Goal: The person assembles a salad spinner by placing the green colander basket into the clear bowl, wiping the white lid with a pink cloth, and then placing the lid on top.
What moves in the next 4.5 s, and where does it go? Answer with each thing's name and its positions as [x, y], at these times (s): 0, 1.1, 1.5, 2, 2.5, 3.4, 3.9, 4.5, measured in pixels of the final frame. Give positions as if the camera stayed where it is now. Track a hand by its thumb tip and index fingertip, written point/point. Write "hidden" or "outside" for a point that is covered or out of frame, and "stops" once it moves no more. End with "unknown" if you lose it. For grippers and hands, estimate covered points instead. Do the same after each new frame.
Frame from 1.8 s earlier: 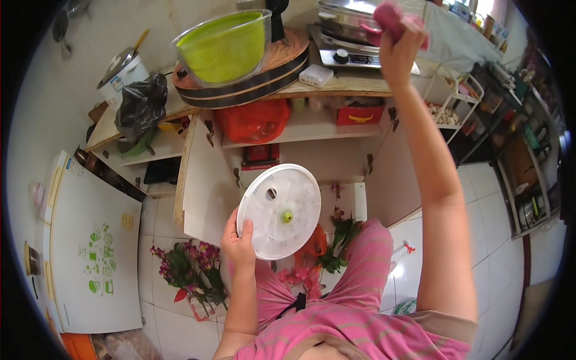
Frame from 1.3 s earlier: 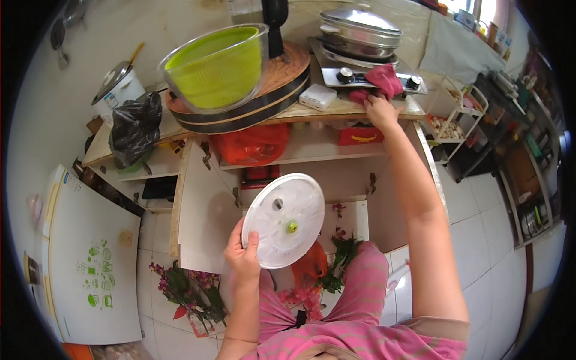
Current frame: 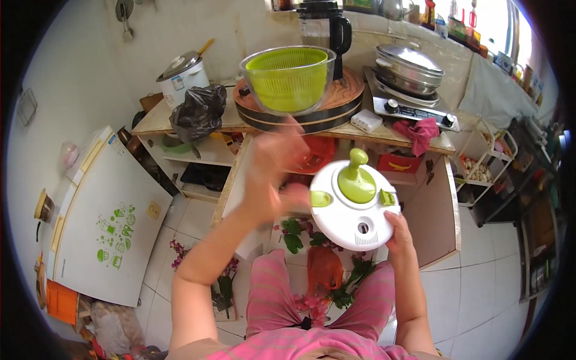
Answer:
white salad spinner lid with green crank: [355, 203] [425, 237] [394, 270] [347, 289] [342, 292] [335, 292] [335, 289] [335, 260]
clear bowl with green colander basket: [287, 79] [321, 218] [327, 289] [316, 320] [311, 305] hidden hidden hidden
left hand: [309, 188]/[297, 146] [270, 234]/[273, 197] [296, 294]/[297, 262] [280, 275]/[304, 267] [278, 273]/[303, 263] [297, 297]/[298, 270] [293, 290]/[293, 264] [307, 254]/[304, 241]
right hand: [386, 213]/[383, 203] [442, 262]/[435, 246] [429, 289]/[420, 274] [387, 298]/[393, 279] [383, 295]/[394, 282] [386, 291]/[386, 274] [395, 290]/[388, 266] [374, 265]/[365, 258]

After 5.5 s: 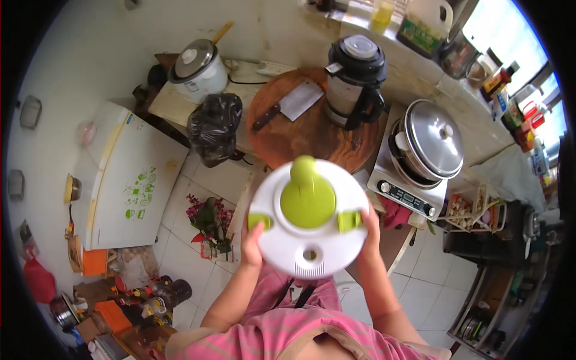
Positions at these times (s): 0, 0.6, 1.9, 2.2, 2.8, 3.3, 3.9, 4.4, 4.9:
white salad spinner lid with green crank: [308, 218] [303, 139] [294, 121] [296, 132] [295, 130] [295, 124] [300, 131] stops
white paper tissue: hidden outside [356, 161] [313, 114] [296, 157] [293, 162] [284, 112] [286, 118] [305, 155]
left hand: [260, 225]/[261, 206] [268, 133]/[264, 123] [293, 137]/[285, 103] [301, 167]/[276, 120] [291, 159]/[271, 121] [271, 136]/[264, 119] [275, 148]/[253, 135] [273, 148]/[254, 134] [263, 144]/[254, 132]
right hand: [367, 212]/[354, 192] [345, 133]/[346, 131] [359, 154]/[358, 144] [316, 117]/[315, 100] [293, 173]/[303, 146] [269, 177]/[286, 141] [262, 115]/[270, 97] [255, 127]/[272, 104] [276, 175]/[289, 146]

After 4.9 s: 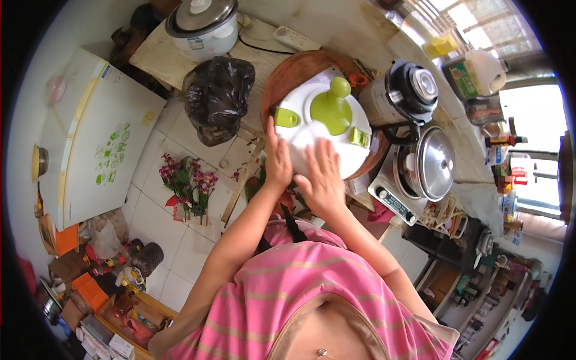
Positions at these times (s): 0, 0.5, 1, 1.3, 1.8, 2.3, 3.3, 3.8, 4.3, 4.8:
white salad spinner lid with green crank: [321, 130] [322, 132] [320, 131] [317, 130] [318, 129] [325, 130] [339, 136] [332, 137] [320, 135] [317, 134]
white paper tissue: [311, 144] [343, 178] [368, 142] [368, 157] [352, 158] [367, 158] [374, 163] [377, 165] [364, 166] [350, 176]
left hand: [283, 138]/[271, 119] [280, 130]/[267, 109] [292, 113]/[276, 98] [282, 107]/[274, 96] [267, 101]/[270, 100] [287, 105]/[282, 102] [298, 120]/[291, 114] [288, 118]/[287, 116] [273, 113]/[265, 105] [342, 174]/[357, 142]
right hand: [295, 176]/[312, 147] [351, 190]/[347, 179] [361, 136]/[371, 134] [363, 151]/[365, 145] [360, 142]/[365, 136] [369, 142]/[368, 140] [383, 147]/[382, 146] [381, 144]/[375, 149] [367, 145]/[358, 144] [355, 158]/[349, 148]

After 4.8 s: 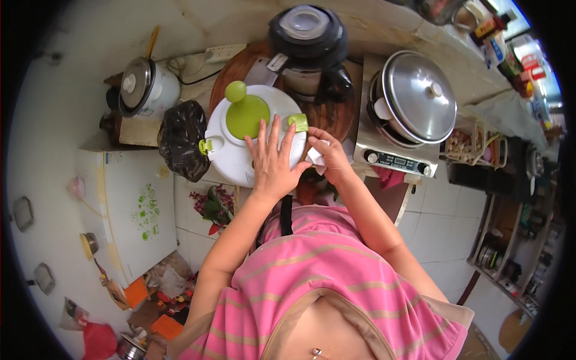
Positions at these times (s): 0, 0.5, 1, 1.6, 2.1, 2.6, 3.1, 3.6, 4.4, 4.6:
white salad spinner lid with green crank: [256, 135] [246, 124] [240, 122] [255, 133] stops
white paper tissue: [316, 157] [309, 159] [296, 154] [305, 147] [304, 146] [304, 146] [305, 147] [306, 148] [309, 152] [310, 153]
left hand: [302, 161]/[293, 124] [278, 152]/[266, 109] [274, 147]/[252, 105] [291, 164]/[273, 125] [292, 165]/[285, 125] [292, 160]/[280, 127] [294, 158]/[280, 128] [294, 165]/[282, 130] [286, 167]/[281, 139] [287, 167]/[283, 139]
right hand: [310, 137]/[305, 128] [305, 140]/[295, 134] [291, 134]/[282, 130] [296, 131]/[296, 131] [299, 130]/[299, 128] [299, 132]/[304, 122] [297, 124]/[303, 122] [298, 135]/[303, 122] [298, 144]/[299, 124] [299, 145]/[300, 125]

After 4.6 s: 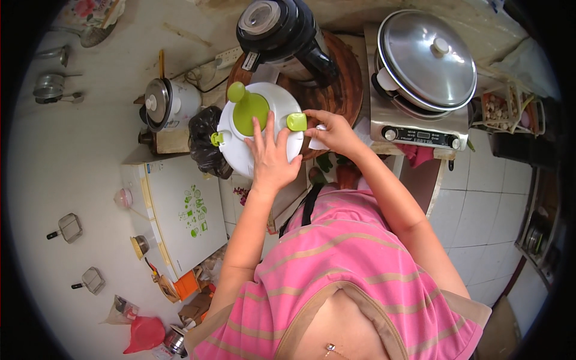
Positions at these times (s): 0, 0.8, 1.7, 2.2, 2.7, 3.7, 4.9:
white salad spinner lid with green crank: [260, 129] [261, 128] [266, 129] [271, 126] [270, 125] [276, 123] [271, 126]
white paper tissue: [319, 139] [318, 152] [317, 161] [312, 173] [315, 174] [321, 177] [320, 176]
left hand: [297, 157]/[287, 130] [279, 175]/[289, 142] [226, 164]/[244, 144] [243, 162]/[252, 146] [234, 138]/[226, 132] [247, 127]/[228, 120] [244, 136]/[226, 135]
right hand: [305, 134]/[304, 114] [308, 154]/[310, 133] [305, 163]/[314, 148] [304, 173]/[315, 163] [312, 162]/[322, 149] [314, 161]/[316, 158] [310, 155]/[312, 153]

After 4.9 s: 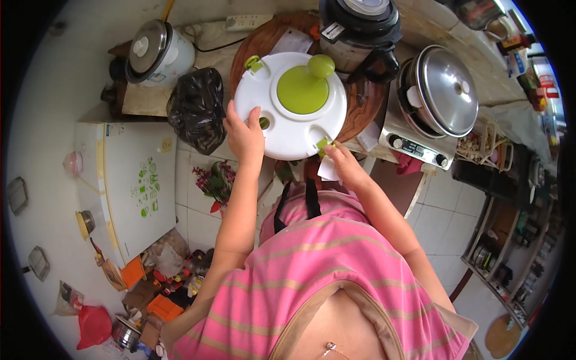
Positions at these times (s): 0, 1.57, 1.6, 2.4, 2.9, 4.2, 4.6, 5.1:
white salad spinner lid with green crank: [290, 105] [255, 66] [253, 67] [254, 62] [257, 66] [261, 52] [266, 60] [289, 111]
clear bowl with green colander basket: hidden [278, 98] [276, 99] [273, 93] [278, 97] [276, 83] [282, 92] hidden
white paper tissue: [328, 168] [310, 69] [308, 68] [306, 73] [317, 79] hidden hidden hidden
left hand: [257, 108]/[231, 102] [217, 62]/[214, 67] [216, 62]/[214, 68] [216, 65]/[214, 73] [217, 65]/[214, 71] [225, 73]/[233, 77] [225, 73]/[231, 76] [238, 94]/[236, 85]
right hand: [327, 145]/[321, 143] [291, 36]/[303, 64] [290, 35]/[300, 63] [301, 41]/[295, 61] [310, 55]/[306, 42] [313, 61]/[319, 44] [319, 84]/[327, 63] [339, 136]/[341, 122]

